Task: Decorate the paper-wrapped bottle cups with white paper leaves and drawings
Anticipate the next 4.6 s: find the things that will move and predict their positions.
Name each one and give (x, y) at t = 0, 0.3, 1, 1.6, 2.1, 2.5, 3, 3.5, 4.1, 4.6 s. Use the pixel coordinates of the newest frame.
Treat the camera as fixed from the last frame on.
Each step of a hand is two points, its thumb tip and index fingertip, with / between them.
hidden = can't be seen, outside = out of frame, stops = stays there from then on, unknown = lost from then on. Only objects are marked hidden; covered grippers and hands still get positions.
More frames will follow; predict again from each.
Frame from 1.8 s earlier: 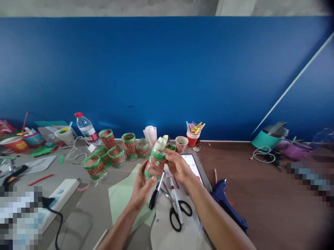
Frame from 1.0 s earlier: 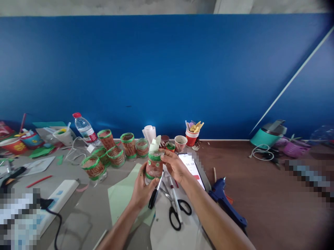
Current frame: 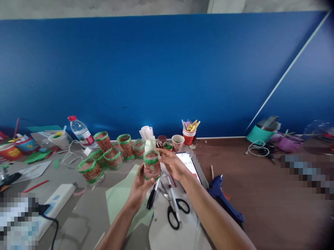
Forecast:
brown paper-wrapped bottle cup with green trim: (152, 166) (152, 167) (152, 167) (157, 170) (160, 171) (160, 171) (154, 167) (151, 165) (158, 171) (160, 172)
pale paper leaf cutout: (150, 145) (150, 146) (151, 146) (164, 149) (168, 150) (168, 150) (152, 146) (148, 145) (164, 150) (169, 151)
left hand: (154, 176)/(147, 163) (155, 177)/(149, 163) (155, 177)/(146, 164) (158, 181)/(151, 165) (159, 184)/(154, 165) (159, 184)/(153, 166) (155, 177)/(147, 164) (153, 176)/(145, 164) (158, 181)/(151, 165) (156, 184)/(154, 165)
right hand: (157, 157)/(155, 151) (157, 159)/(155, 152) (160, 152)/(158, 148) (160, 155)/(160, 154) (160, 155)/(161, 155) (161, 156)/(162, 155) (161, 152)/(159, 150) (156, 158)/(154, 152) (159, 156)/(158, 154) (160, 158)/(161, 158)

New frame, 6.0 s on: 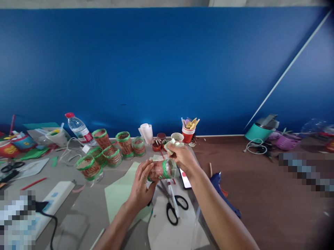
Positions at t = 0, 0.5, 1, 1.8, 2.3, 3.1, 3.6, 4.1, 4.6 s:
brown paper-wrapped bottle cup with green trim: (162, 170) (145, 158) (145, 160) (153, 169) (150, 168) (147, 160) (139, 160) (143, 162) (139, 160)
pale paper leaf cutout: (172, 145) (165, 151) (161, 155) (167, 147) (164, 150) (157, 162) (158, 158) (155, 163) (153, 164)
left hand: (154, 179)/(154, 164) (146, 171)/(140, 159) (149, 170)/(140, 159) (157, 179)/(147, 163) (155, 178)/(149, 162) (139, 166)/(143, 159) (145, 168)/(136, 158) (147, 171)/(135, 158) (142, 167)/(135, 157)
right hand: (168, 144)/(171, 144) (160, 158)/(162, 156) (159, 163)/(158, 157) (164, 149)/(163, 144) (161, 152)/(159, 146) (154, 163)/(150, 164) (157, 161)/(156, 162) (155, 167)/(152, 161) (158, 165)/(156, 161)

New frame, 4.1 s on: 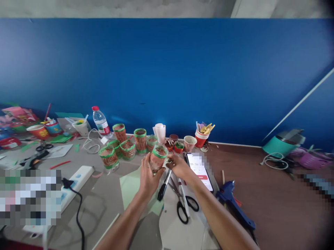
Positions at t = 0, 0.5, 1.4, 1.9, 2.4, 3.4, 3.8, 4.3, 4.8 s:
blue hot glue gun: (230, 201) (230, 201) (230, 201) (230, 201) (237, 194) (183, 175) stops
left hand: (161, 167)/(150, 153) (158, 162)/(151, 152) (159, 162)/(158, 155) (161, 163)/(160, 156) (163, 164)/(162, 156) (163, 167)/(156, 156) stops
right hand: (168, 164)/(164, 159) (172, 163)/(169, 159) (193, 183)/(189, 186) (240, 204)/(239, 199) (244, 202)/(241, 192) (176, 181)/(179, 180) (177, 180)/(179, 181) (175, 178)/(178, 180) (176, 179)/(182, 184)

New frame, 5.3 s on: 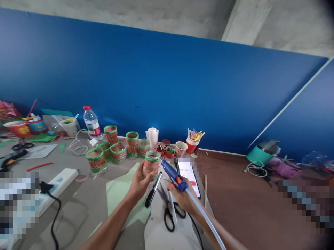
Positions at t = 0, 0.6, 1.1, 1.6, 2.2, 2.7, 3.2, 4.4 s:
brown paper-wrapped bottle cup with green trim: (151, 165) (152, 165) (151, 165) (152, 165) (152, 165) (152, 165) (149, 162) (144, 157)
blue hot glue gun: (175, 177) (178, 175) (174, 178) (174, 178) (175, 177) (177, 175) (181, 172) (219, 199)
left hand: (153, 170)/(149, 159) (151, 169)/(150, 159) (153, 171)/(147, 160) (154, 172)/(148, 161) (153, 170)/(148, 160) (153, 170)/(149, 160) (150, 168)/(147, 159) (145, 166)/(137, 152)
right hand: (166, 183)/(173, 189) (169, 181)/(174, 187) (165, 184)/(168, 187) (165, 184)/(168, 186) (167, 182)/(172, 188) (168, 181)/(174, 188) (173, 179)/(172, 171) (218, 196)/(210, 186)

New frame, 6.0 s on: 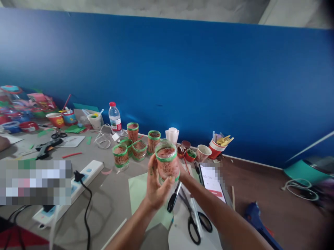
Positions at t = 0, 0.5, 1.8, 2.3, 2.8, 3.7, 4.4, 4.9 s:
brown paper-wrapped bottle cup with green trim: (167, 162) (185, 174) (180, 169) (187, 174) stops
left hand: (171, 177)/(155, 154) (181, 181)/(182, 166) (178, 175)/(181, 165) (186, 181)/(186, 171) stops

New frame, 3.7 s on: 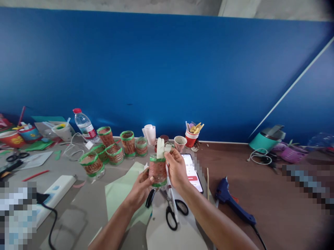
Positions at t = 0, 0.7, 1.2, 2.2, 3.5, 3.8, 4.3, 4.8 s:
brown paper-wrapped bottle cup with green trim: (158, 171) (158, 172) (158, 171) (155, 173) (144, 163) (147, 165) (150, 161) (150, 159)
pale paper leaf cutout: (162, 148) (163, 149) (164, 149) (157, 148) (150, 144) (155, 146) (153, 139) (149, 140)
left hand: (155, 177)/(159, 167) (155, 177)/(159, 166) (155, 177)/(158, 165) (149, 178)/(156, 170) (150, 171)/(138, 159) (153, 174)/(137, 159) (153, 173)/(144, 161) (152, 173)/(141, 160)
right hand: (164, 152)/(164, 150) (160, 157)/(164, 148) (161, 157)/(163, 149) (162, 155)/(161, 152) (156, 161)/(156, 152) (148, 173)/(148, 160) (159, 164)/(155, 155) (151, 168)/(154, 152)

